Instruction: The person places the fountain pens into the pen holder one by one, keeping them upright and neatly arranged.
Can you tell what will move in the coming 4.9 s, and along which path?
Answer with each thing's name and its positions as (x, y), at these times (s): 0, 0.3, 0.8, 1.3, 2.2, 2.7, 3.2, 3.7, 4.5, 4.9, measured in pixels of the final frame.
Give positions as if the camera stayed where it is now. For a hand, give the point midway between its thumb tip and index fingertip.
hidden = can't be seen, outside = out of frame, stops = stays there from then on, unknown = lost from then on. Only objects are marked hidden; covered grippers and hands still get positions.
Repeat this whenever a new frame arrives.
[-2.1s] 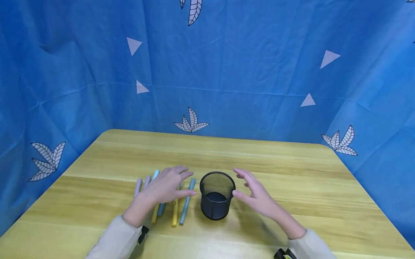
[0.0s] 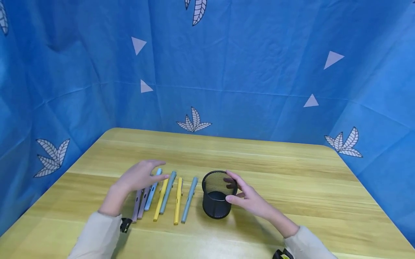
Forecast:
lavender fountain pen: (137, 202) (137, 202) (137, 202) (137, 202) (137, 202) (138, 200) (138, 198) (137, 197) (138, 196) (139, 193)
left hand: (170, 169) (163, 168) (151, 171) (146, 182) (147, 185) (146, 185) (148, 184) (146, 183) (145, 179) (145, 175)

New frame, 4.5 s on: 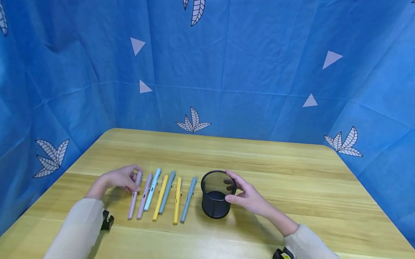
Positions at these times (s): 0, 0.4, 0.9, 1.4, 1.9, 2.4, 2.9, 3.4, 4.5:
lavender fountain pen: (135, 195) (135, 191) (139, 184) (148, 181) (162, 174) (176, 164) (194, 160) (206, 162) (214, 177)
left hand: (144, 180) (145, 175) (152, 166) (164, 162) (178, 155) (187, 145) (204, 140) (213, 144) (220, 160)

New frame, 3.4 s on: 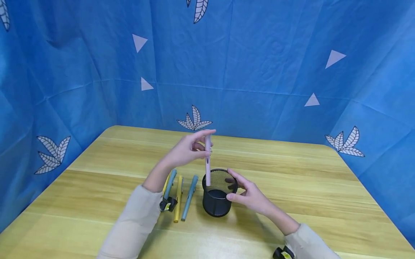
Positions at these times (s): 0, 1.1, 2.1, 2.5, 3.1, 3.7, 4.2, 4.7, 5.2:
lavender fountain pen: (208, 160) (216, 175) (218, 187) stops
left hand: (215, 142) (222, 159) (222, 171) (223, 172) (222, 166) (216, 162) (209, 161) (200, 160) (192, 159)

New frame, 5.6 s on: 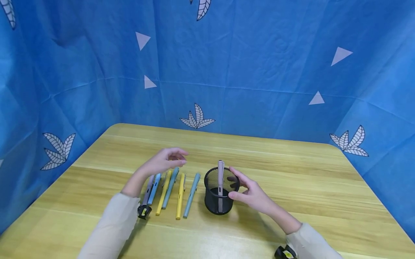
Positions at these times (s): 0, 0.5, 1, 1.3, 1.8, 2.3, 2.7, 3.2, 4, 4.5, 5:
left hand: (189, 158) (182, 158) (175, 162) (172, 164) (165, 165) (159, 170) (157, 176) (156, 177) (153, 180) (151, 177) (154, 173)

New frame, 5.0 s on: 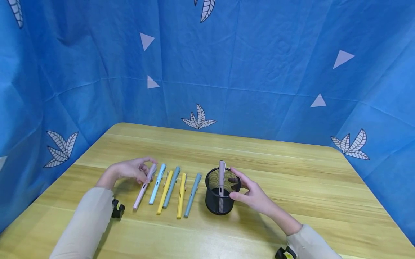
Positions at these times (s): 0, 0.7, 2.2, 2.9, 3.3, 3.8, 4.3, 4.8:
lavender fountain pen: (145, 186) (152, 177) (187, 163) (202, 156) (207, 159) (211, 163) (212, 169) (213, 175)
left hand: (156, 172) (166, 163) (195, 146) (209, 140) (214, 143) (217, 148) (218, 153) (220, 158)

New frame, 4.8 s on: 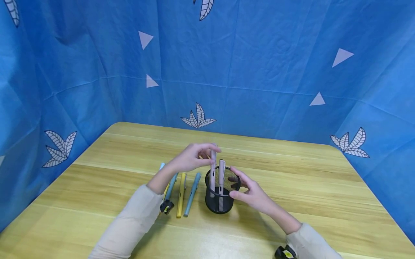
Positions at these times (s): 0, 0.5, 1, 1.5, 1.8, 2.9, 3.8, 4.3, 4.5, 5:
lavender fountain pen: (213, 174) (215, 181) (216, 184) stops
left hand: (220, 157) (219, 162) (219, 166) (218, 162) (216, 161) (202, 160) (187, 160) (181, 157) (178, 157) (170, 157)

